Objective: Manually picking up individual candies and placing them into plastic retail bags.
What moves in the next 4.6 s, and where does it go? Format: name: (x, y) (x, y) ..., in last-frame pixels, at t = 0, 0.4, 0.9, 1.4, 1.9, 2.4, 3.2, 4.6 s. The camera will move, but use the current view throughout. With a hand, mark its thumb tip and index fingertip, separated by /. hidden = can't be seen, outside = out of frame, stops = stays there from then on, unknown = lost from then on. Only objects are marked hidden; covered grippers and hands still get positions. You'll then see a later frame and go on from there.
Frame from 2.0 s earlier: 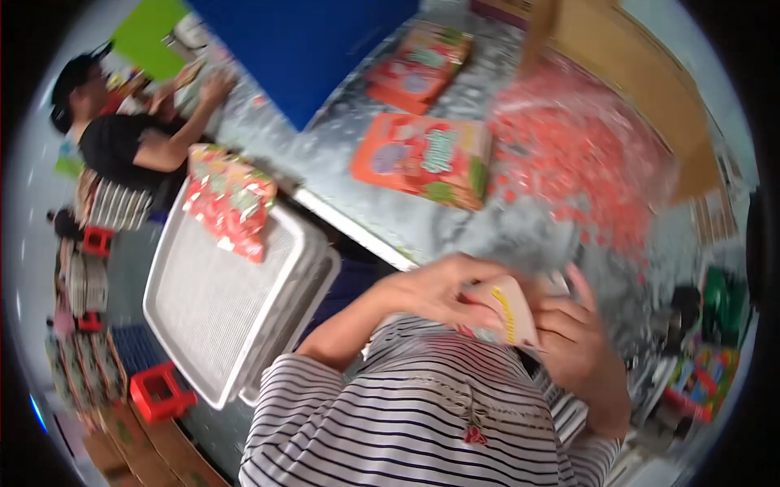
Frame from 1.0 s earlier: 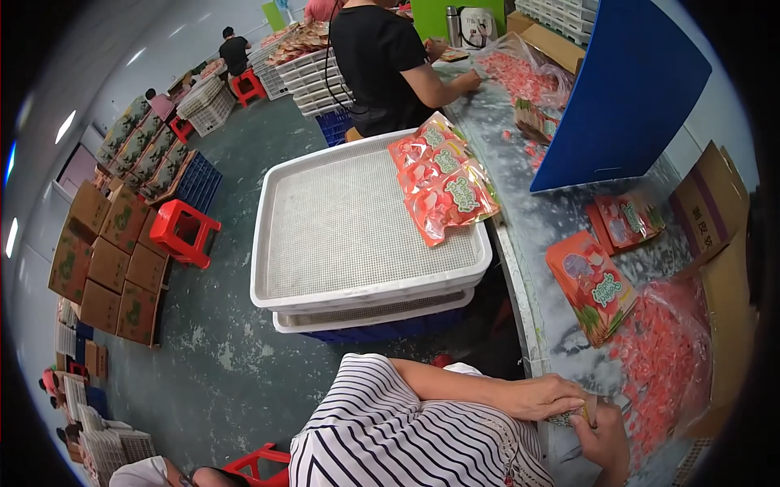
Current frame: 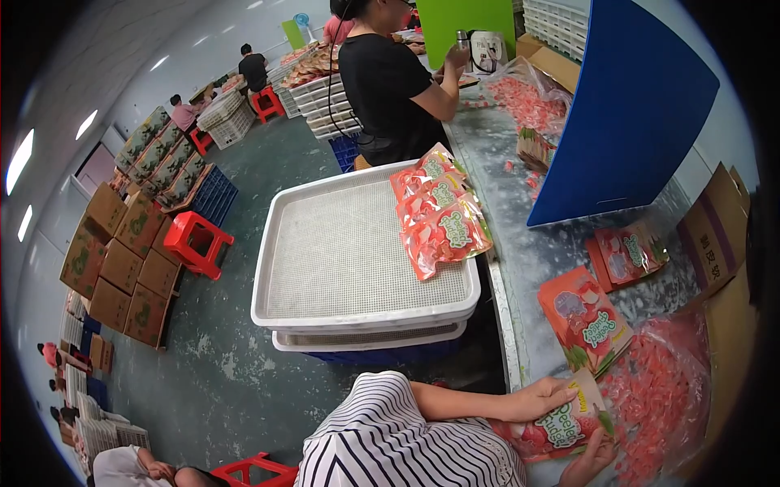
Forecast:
red candy pouch: (555, 425) (550, 419) (541, 422) (543, 415) (545, 359) (457, 257) (456, 274) (456, 274)
left hand: (578, 392)/(577, 406) (570, 383)/(571, 390) (562, 400)/(539, 407) (550, 378)/(542, 394) (525, 353)/(518, 310) (455, 284)/(437, 251) (504, 318)/(517, 288) (581, 319)/(585, 306)
right hand: (598, 427)/(593, 423) (587, 425)/(577, 428) (574, 418)/(566, 415) (573, 417)/(571, 414) (565, 387)/(563, 378) (509, 323)/(511, 314) (566, 469)/(568, 467) unknown

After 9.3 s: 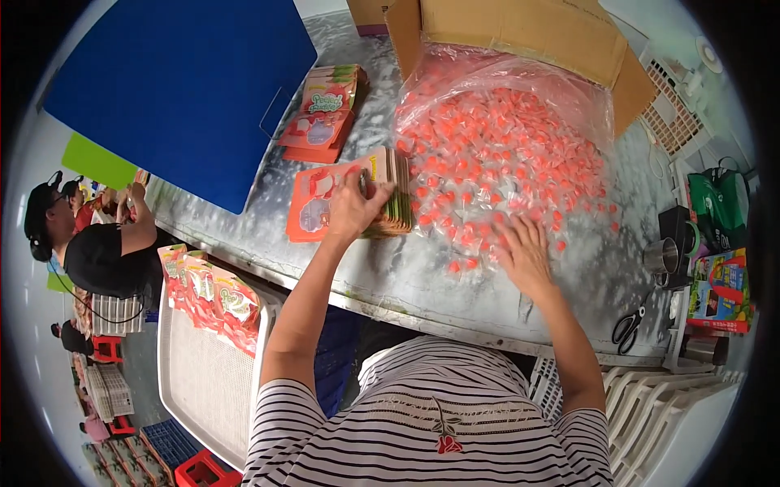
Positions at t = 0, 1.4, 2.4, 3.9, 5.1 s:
red candy pouch: (334, 198) (432, 298) (418, 306) (408, 334) (409, 337)
left hand: (376, 182)/(359, 173) (448, 284)/(443, 252) (424, 326)/(450, 306) (429, 366)/(435, 353) (430, 351)/(429, 339)
right hand: (497, 253)/(503, 222) (470, 282)/(462, 287) (446, 317)/(463, 325) (449, 305)/(443, 294) (510, 245)/(501, 230)

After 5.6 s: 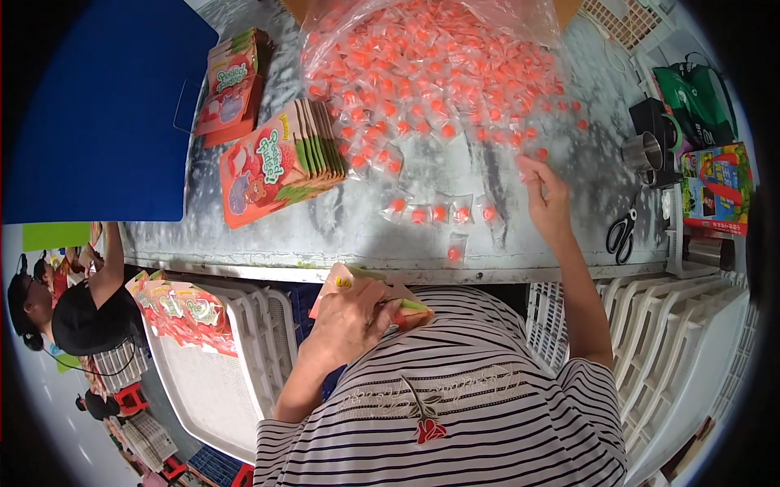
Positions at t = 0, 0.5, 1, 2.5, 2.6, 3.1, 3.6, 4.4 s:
red candy pouch: (372, 301) (371, 302) (370, 305) (407, 249) (408, 247) (418, 244) (412, 253) (396, 249)
handful of wrapped red candies: (444, 217) (437, 216) (425, 225) (452, 200) (443, 203) hidden hidden hidden
left hand: (391, 306)/(388, 296) (392, 306)/(384, 298) (392, 306)/(383, 298) (440, 249)/(437, 236) (443, 251)/(445, 237) (452, 258)/(449, 247) (459, 269)/(453, 260) (449, 282)/(443, 274)
right hand: (526, 173)/(519, 160) (435, 267)/(444, 195) (402, 253)/(388, 220) (439, 178)/(434, 186) (431, 193)/(434, 193) (434, 212)/(442, 217) (421, 225)/(436, 227) (427, 258)/(392, 264)

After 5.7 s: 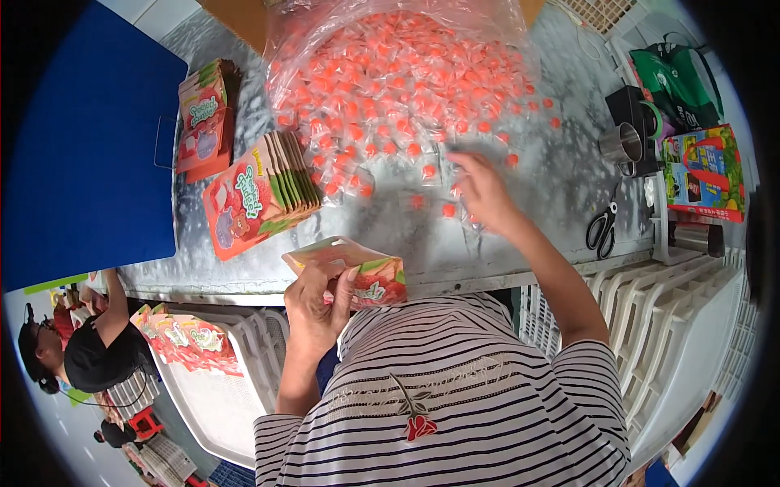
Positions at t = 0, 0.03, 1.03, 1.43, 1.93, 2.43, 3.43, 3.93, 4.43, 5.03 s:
red candy pouch: (351, 275) (351, 274) (348, 277) (347, 276) (362, 268) (358, 270) (357, 282) (347, 285) (338, 291) (334, 289)
handful of wrapped red candies: (444, 203) (444, 204) (442, 220) (430, 220) (394, 207) (364, 233) (359, 279) hidden hidden hidden
left hand: (350, 271)/(343, 269) (351, 272)/(343, 269) (348, 275)/(339, 271) (351, 274)/(343, 271) (381, 270)/(370, 265) (377, 278)/(376, 268) (368, 305)/(363, 294) (358, 310)/(353, 300) (345, 308)/(340, 299) (334, 302)/(331, 298)
right hand: (460, 179)/(450, 157) (451, 182)/(441, 160) (423, 238)/(442, 185) (428, 230)/(424, 210) (376, 198)/(373, 190) (376, 254)/(364, 235) (370, 220)/(361, 214) (351, 257)/(347, 254) (367, 226)/(352, 200) (457, 187)/(459, 158)

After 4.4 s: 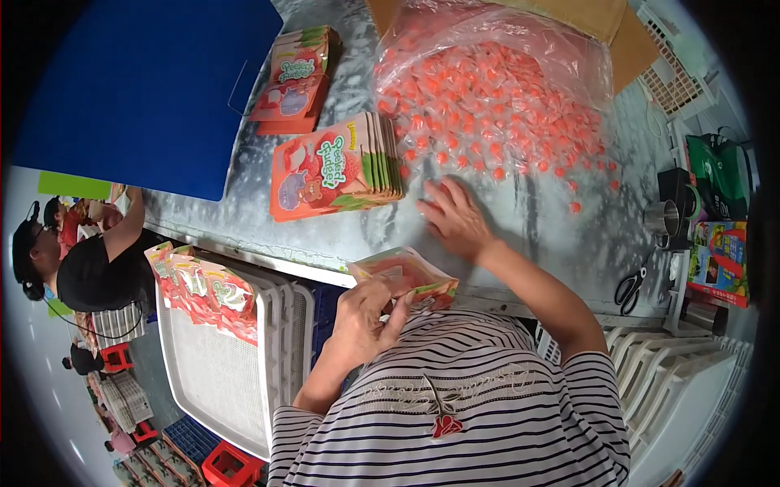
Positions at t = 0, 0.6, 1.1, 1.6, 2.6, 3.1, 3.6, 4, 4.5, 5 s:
red candy pouch: (405, 281) (402, 278) (409, 278) (433, 271) (429, 268) (427, 280) (443, 307) (442, 274) (435, 277) (431, 274)
handful of wrapped red candies: hidden (477, 227) (468, 237) (511, 209) hidden hidden hidden hidden hidden hidden
left hand: (406, 299)/(406, 289) (399, 290)/(397, 286) (411, 291)/(408, 285) (443, 284)/(445, 274) (441, 290)/(439, 281) (423, 293)/(415, 236) (453, 302)/(465, 272) (407, 265)/(420, 260) (385, 247)/(409, 252) (398, 250)/(415, 251)
right hand: (429, 229)/(422, 201) (523, 216)/(530, 191) (458, 256)/(454, 227) (483, 201)/(488, 193) (449, 302)/(459, 288) (477, 308)/(469, 304) (460, 327)/(474, 311) (472, 261)/(485, 229) (472, 254)/(467, 248) (449, 253)/(443, 252)

